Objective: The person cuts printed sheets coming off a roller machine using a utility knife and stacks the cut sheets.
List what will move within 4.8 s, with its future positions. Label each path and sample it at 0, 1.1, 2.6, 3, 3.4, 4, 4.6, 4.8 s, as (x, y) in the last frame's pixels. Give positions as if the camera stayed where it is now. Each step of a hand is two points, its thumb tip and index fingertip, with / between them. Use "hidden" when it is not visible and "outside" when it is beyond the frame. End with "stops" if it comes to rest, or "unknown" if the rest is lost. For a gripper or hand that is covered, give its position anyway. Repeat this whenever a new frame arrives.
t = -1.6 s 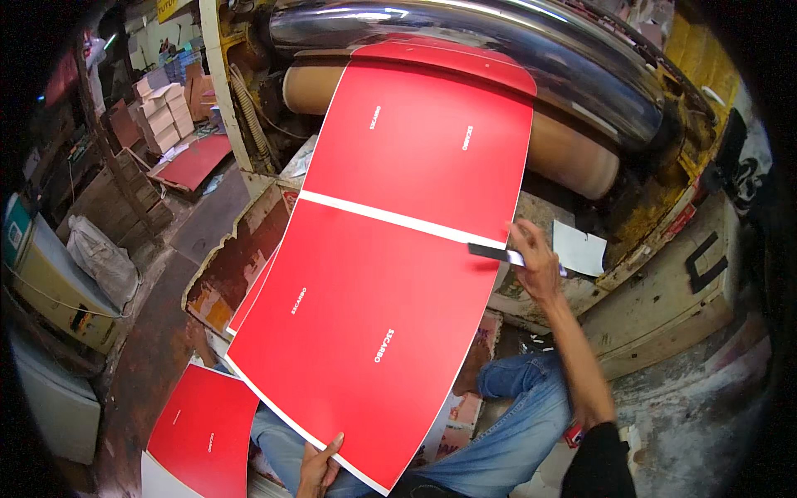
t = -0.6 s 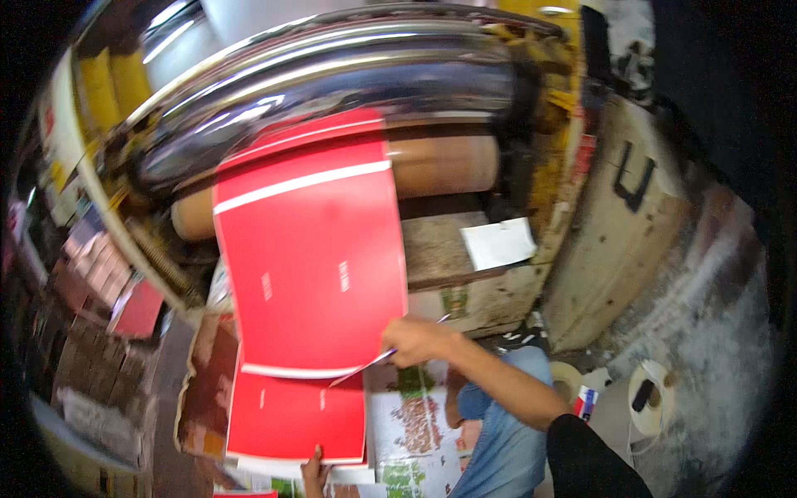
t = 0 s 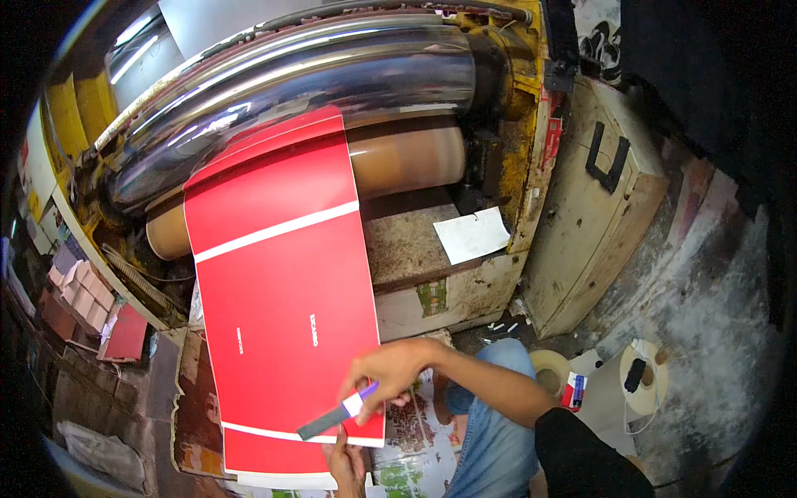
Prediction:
purple-handled utility knife: (349, 407) (364, 290) (371, 292) (378, 232) (380, 253) (360, 285) (342, 339) (359, 357)
red printed sheet: (284, 330) (300, 406) (274, 455) hidden hidden hidden hidden hidden
red printed sheet: (269, 193) (271, 224) (284, 332) (288, 362) (301, 388) (292, 422) (282, 413) (288, 420)
red printed sheet: hidden hidden (261, 201) (261, 201) (261, 218) (277, 241) (277, 255) (288, 270)
left hand: (339, 428)/(327, 417) outside/(358, 497) (345, 417)/(332, 408) (348, 456)/(334, 444) (357, 479)/(343, 470) (329, 471)/(324, 471) (359, 451)/(306, 451) (368, 437)/(324, 429)
right hand: (376, 425)/(377, 418) (380, 282)/(355, 276) (369, 282)/(362, 285) (378, 232)/(376, 234) (383, 249)/(359, 243) (377, 277)/(356, 278) (361, 347)/(361, 334) (376, 363)/(383, 351)

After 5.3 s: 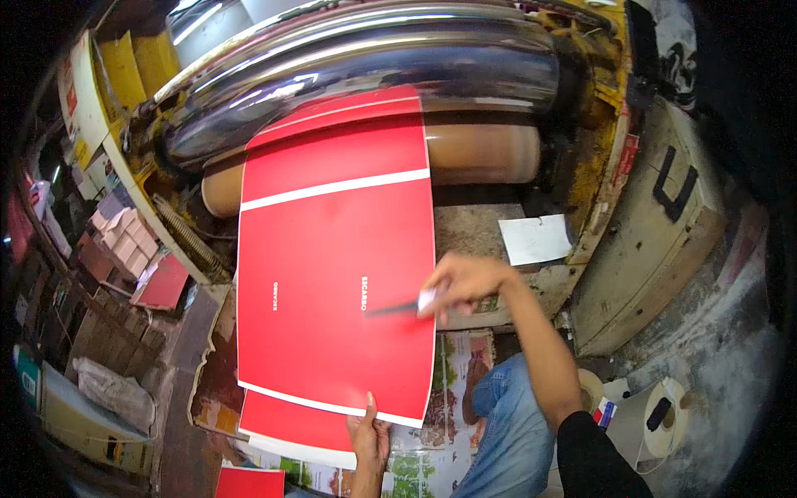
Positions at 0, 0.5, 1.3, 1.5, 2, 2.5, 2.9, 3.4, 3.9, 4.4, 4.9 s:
purple-handled utility knife: (423, 301) (443, 211) (422, 256) (417, 269) (417, 307) (408, 349) (466, 214) (447, 248) (448, 227) (442, 232) (441, 241)
red printed sheet: (331, 295) (330, 339) (322, 413) (308, 410) (320, 386) (302, 425) (302, 425) hidden hidden hidden hidden
red printed sheet: (334, 156) (334, 156) (320, 210) (326, 221) (348, 244) (331, 281) (330, 317) (337, 352) (329, 415) (310, 388) (311, 396)
red printed sheet: hidden hidden hidden hidden hidden (328, 174) (328, 174) (328, 174) (326, 204) (324, 228) (328, 261)
left hand: (369, 398)/(362, 388) (371, 446)/(364, 435) (357, 484)/(354, 479) (341, 469)/(340, 467) (359, 457)/(343, 467) (374, 375)/(375, 366) (387, 415)/(378, 403) (379, 454)/(369, 438) outside/(343, 491) (337, 439)/(330, 448) (380, 442)/(329, 433)
right hand: (428, 314)/(429, 313) (445, 210)/(441, 211) (441, 255)/(420, 248) (429, 270)/(419, 265) (429, 327)/(428, 310) (425, 371)/(430, 362) (458, 209)/(455, 210) (435, 251)/(438, 255) (422, 228)/(427, 235) (421, 237)/(414, 239) (446, 243)/(417, 243)

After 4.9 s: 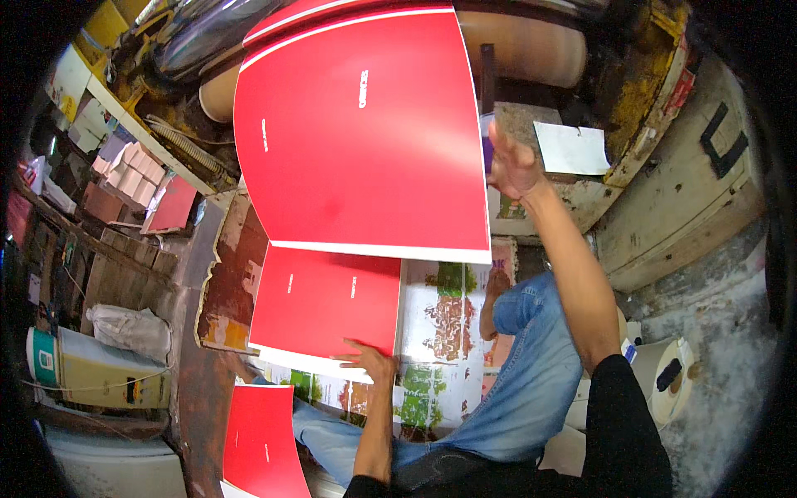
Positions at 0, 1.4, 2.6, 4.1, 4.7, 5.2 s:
purple-handled utility knife: (487, 124) (507, 115) (468, 115) (508, 104) (478, 125) (475, 147)
red printed sheet: (326, 299) (265, 320) hidden hidden hidden hidden
red printed sheet: (349, 131) (349, 262) (318, 301) hidden hidden hidden
red printed sheet: hidden (347, 67) (337, 127) (359, 259) (324, 341) (323, 296)
red printed sheet: hidden hidden hidden (353, 68) (356, 95) (337, 121)
left hand: (395, 351)/(343, 340) (380, 385)/(374, 369) (388, 354)/(332, 356) (379, 376)/(373, 359) (345, 433)/(331, 418) (340, 340)/(347, 351)
right hand: (494, 126)/(456, 124) (480, 100)/(480, 119) (482, 98)/(444, 100) (475, 99)/(484, 115) (454, 133)/(465, 141) (457, 178)/(464, 183)

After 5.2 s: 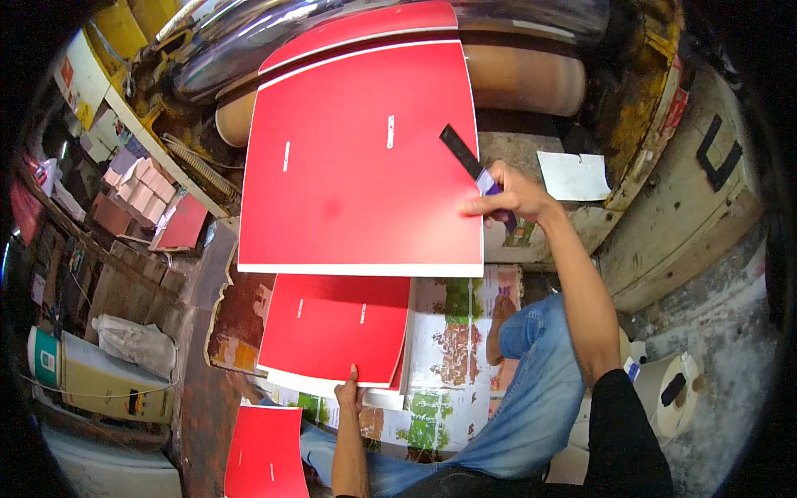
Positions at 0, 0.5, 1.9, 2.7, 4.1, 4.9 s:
purple-handled utility knife: (483, 181) (504, 238) (483, 167) (448, 235) (492, 163) (468, 194)
red printed sheet: (334, 321) (325, 351) hidden hidden hidden hidden
red printed sheet: (355, 156) (354, 197) (364, 320) (324, 325) hidden hidden
red printed sheet: hidden (357, 59) (362, 118) (344, 160) (365, 274) (341, 339)
red printed sheet: hidden hidden hidden hidden (366, 92) (368, 127)
left hand: (350, 364)/(357, 375) (421, 306)/(412, 290) (390, 440)/(389, 425) (348, 369)/(349, 373) (398, 389)/(389, 373) (369, 410)/(367, 408)
right hand: (466, 211)/(473, 215) (516, 254)/(508, 253) (462, 175)/(473, 182) (446, 268)/(469, 262) (498, 163)/(497, 165) (476, 196)/(450, 183)

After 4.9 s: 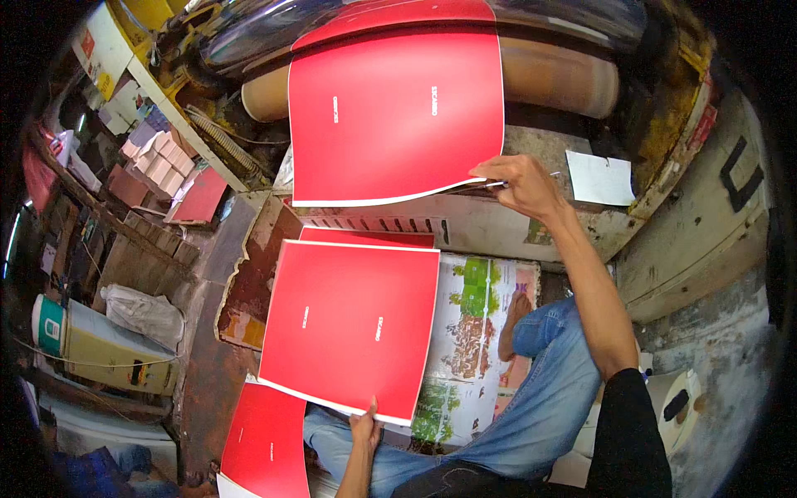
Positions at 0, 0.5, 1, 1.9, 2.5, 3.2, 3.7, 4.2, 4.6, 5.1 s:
purple-handled utility knife: (492, 184) (488, 208) (477, 279) (517, 170) (489, 176) (475, 217) (461, 287) (505, 152) (535, 153) (539, 181)
red printed sheet: (349, 324) (368, 296) (336, 332) hidden hidden hidden hidden hidden hidden hidden
red printed sheet: (392, 110) (420, 141) (400, 182) (377, 271) (367, 314) (353, 296) (342, 330) (320, 346) hidden hidden
red printed sheet: hidden hidden (407, 44) (407, 44) (369, 101) (401, 130) (401, 169) (382, 222) (377, 262) (376, 307)
left hand: (373, 398)/(370, 395) (416, 364)/(365, 353) (396, 309)/(423, 289) (391, 385)/(384, 368) (380, 416)/(369, 405) (367, 348)/(362, 360) (415, 357)/(363, 344) (398, 340)/(390, 328) (394, 380)/(387, 367) (379, 423)/(373, 409)
right hand: (499, 187)/(474, 172) (516, 209)/(494, 200) (489, 297)/(481, 280) (517, 168)/(514, 170) (506, 176)/(473, 160) (497, 218)/(479, 213) (478, 293)/(480, 279) (509, 159)/(505, 151) (549, 157)/(530, 135) (536, 183)/(528, 155)

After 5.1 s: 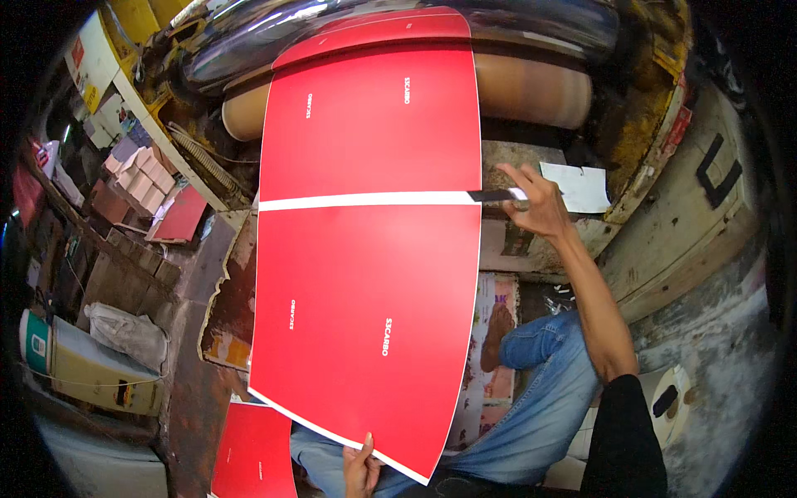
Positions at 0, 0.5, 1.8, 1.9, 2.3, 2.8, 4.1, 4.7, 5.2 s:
purple-handled utility knife: (513, 194) (466, 180) (469, 196) (504, 154) (492, 169) (485, 167) (450, 299) (523, 143) (497, 185)
red printed sheet: (357, 324) (338, 361) (298, 367) (298, 367) hidden hidden hidden hidden hidden
red printed sheet: (367, 115) (362, 143) (357, 244) (359, 251) (359, 286) (328, 358) (318, 351) hidden hidden
red printed sheet: hidden hidden (372, 86) (372, 86) (372, 86) (366, 114) (388, 176) (357, 251) (356, 296)
left hand: (366, 437)/(359, 424) (347, 463)/(342, 453) (376, 360)/(370, 349) (377, 373)/(371, 360) (362, 402)/(358, 387) (329, 446)/(328, 440) (385, 367)/(384, 339) (384, 362)/(377, 348) (360, 413)/(363, 399)
right hand: (510, 197)/(502, 170) (468, 195)/(467, 186) (471, 200)/(459, 197) (502, 150)/(497, 144) (487, 172)/(484, 171) (462, 174)/(471, 183) (453, 339)/(456, 332) (524, 135)/(514, 136) (494, 181)/(497, 190)

